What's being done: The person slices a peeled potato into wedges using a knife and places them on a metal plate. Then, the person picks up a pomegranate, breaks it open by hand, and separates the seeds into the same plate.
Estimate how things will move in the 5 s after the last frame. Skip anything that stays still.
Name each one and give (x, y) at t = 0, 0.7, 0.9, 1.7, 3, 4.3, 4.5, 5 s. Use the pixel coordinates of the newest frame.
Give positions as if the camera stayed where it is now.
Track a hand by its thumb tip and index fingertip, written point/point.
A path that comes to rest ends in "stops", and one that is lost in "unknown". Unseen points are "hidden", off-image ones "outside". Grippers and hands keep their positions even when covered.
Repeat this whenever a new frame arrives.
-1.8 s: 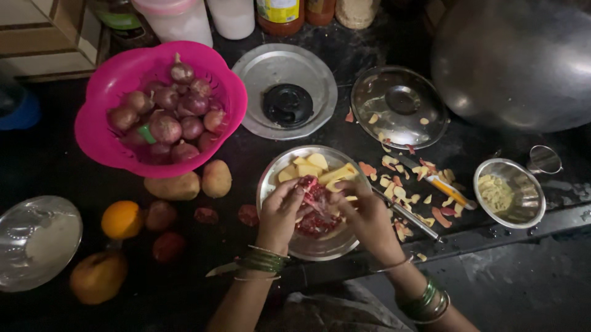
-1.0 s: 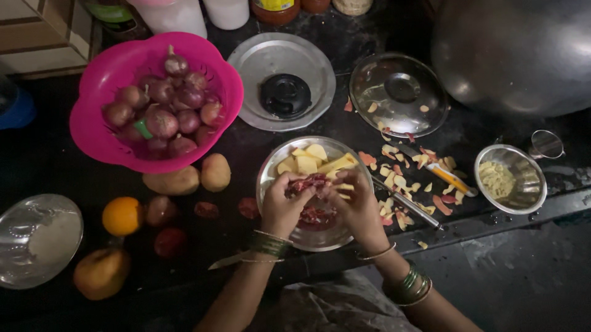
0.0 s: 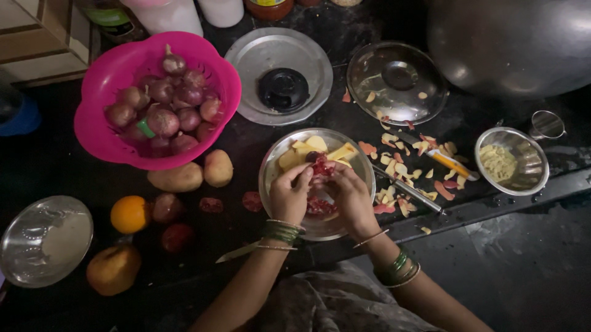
pomegranate piece: (319, 166) (313, 162) (314, 161) (313, 166) (307, 178) stops
left hand: (309, 169)/(310, 164) (313, 167)/(305, 159) (313, 170)/(307, 159) (312, 170)/(311, 164) (300, 173)/(304, 170) (297, 180)/(302, 176) stops
right hand: (338, 171)/(326, 165) (323, 176)/(323, 165) (330, 171)/(325, 164) (325, 166)/(317, 167) (324, 175)/(318, 170) (324, 179)/(316, 174) (322, 180)/(316, 175) (323, 202)/(313, 188)

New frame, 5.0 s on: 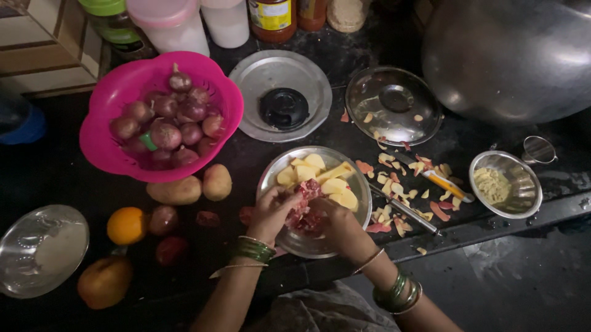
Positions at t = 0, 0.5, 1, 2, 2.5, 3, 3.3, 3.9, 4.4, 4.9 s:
pomegranate piece: (304, 198) (303, 194) (308, 197) (307, 205) (300, 203) (297, 208) (298, 206) (288, 200) (280, 197) (271, 199)
left hand: (299, 195)/(296, 196) (296, 198)/(293, 192) (306, 209)/(299, 191) (310, 213)/(300, 182) (294, 210)/(278, 192) (289, 215)/(273, 198) (288, 214)/(275, 194) (275, 205)/(272, 186) (266, 201)/(265, 184) (259, 203)/(257, 189)
right hand: (321, 221)/(311, 206) (327, 200)/(324, 194) (313, 207)/(311, 200) (319, 206)/(311, 201) (337, 217)/(326, 196) (343, 214)/(331, 193) (333, 224)/(317, 207) (352, 208)/(344, 192) (386, 188)/(387, 183) (377, 198)/(378, 189)

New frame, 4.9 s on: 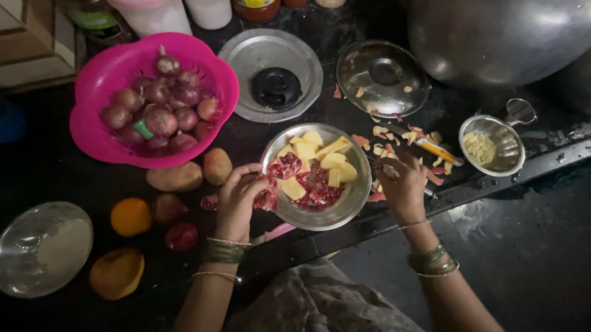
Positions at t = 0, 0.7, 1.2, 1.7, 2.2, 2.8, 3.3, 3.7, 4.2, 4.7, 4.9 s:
pomegranate piece: (276, 177) (280, 185) (288, 180) (286, 175) (290, 173) (292, 171) (294, 174) (290, 172) (296, 173) (322, 169) (321, 168)
left hand: (264, 181)/(261, 168) (267, 189)/(264, 175) (273, 184)/(270, 169) (272, 180)/(269, 166) (277, 176)/(273, 162) (280, 176)/(276, 162) (283, 179)/(279, 164) (278, 178)/(274, 163) (284, 180)/(282, 163) (312, 180)/(307, 164) (309, 170)/(304, 163)
right hand: (377, 168)/(378, 159) (333, 182)/(335, 179) (306, 204)/(308, 188) (332, 183)/(322, 173) (327, 184)/(328, 189) (331, 176)/(327, 172) (332, 175)/(331, 169) (331, 174)/(325, 171) (364, 163)/(365, 154) (326, 173)/(321, 150) (324, 171)/(323, 151)

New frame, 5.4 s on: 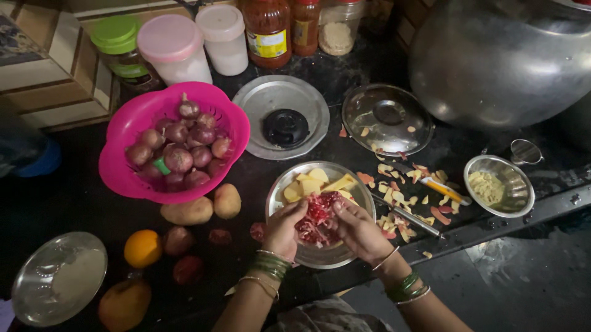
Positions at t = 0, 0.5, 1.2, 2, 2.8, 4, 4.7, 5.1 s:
pomegranate piece: (319, 208) (317, 197) (318, 199) (311, 199) (309, 206) (313, 204) (309, 200) (307, 200)
left hand: (304, 204)/(308, 199) (312, 211)/(312, 202) (313, 210)/(314, 203) (305, 208)/(303, 202) (302, 206)/(302, 202) (309, 207)/(309, 202) (306, 207)/(302, 207) (299, 207)/(294, 209)
right hand: (338, 204)/(326, 201) (333, 208)/(331, 199) (325, 209)/(320, 206) (319, 212)/(321, 201) stops

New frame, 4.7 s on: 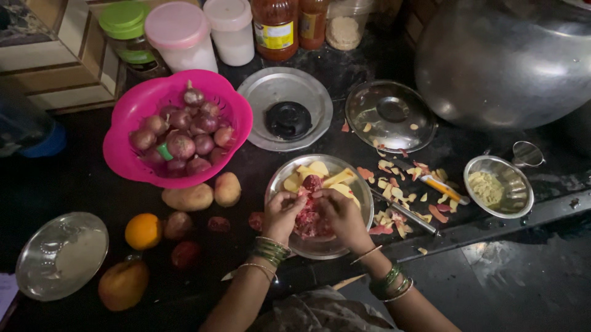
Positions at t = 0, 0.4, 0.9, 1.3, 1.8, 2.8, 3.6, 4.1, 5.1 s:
left hand: (306, 198)/(302, 197) (299, 198)/(294, 199) (299, 200)/(292, 199) (300, 199)/(294, 200) (317, 196)/(309, 181) (312, 202)/(311, 185) (309, 190)/(306, 186) (308, 192)/(307, 186) (297, 195)/(296, 185)
right hand: (319, 203)/(316, 196) (317, 202)/(317, 196) (319, 201)/(320, 197) (324, 200)/(323, 194) (321, 201)/(323, 188) (326, 191)/(321, 186) (320, 193)/(317, 186) (317, 195)/(317, 188) (325, 197)/(323, 193)

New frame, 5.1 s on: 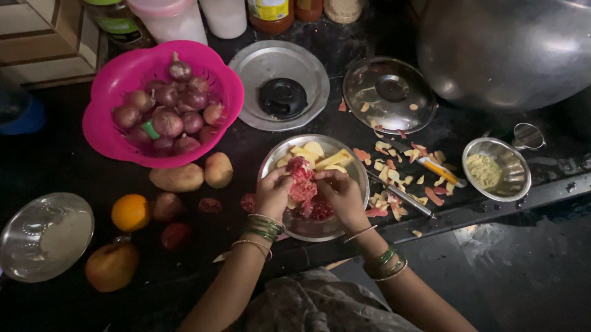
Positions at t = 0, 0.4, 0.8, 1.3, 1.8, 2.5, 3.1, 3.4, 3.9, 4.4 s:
pomegranate piece: (301, 178) (306, 180) (307, 183) (311, 184) (312, 184) (307, 178) (305, 173) (306, 179) (305, 181) (299, 176)
left hand: (291, 177)/(291, 166) (296, 172)/(300, 169) (305, 171)/(304, 170) (306, 169)/(310, 172) (304, 169)/(307, 172) (305, 180)/(304, 174) (310, 174)/(305, 172) (306, 172)/(305, 169) (303, 179)/(302, 168) (304, 181)/(307, 167)
right hand: (321, 179)/(318, 175) (308, 186)/(315, 167) (309, 189)/(313, 171) (312, 182)/(310, 175) (321, 176)/(312, 172) (319, 181)/(313, 174) (317, 171)/(307, 168) (312, 177)/(308, 169) (314, 181)/(309, 173) (319, 177)/(315, 168)

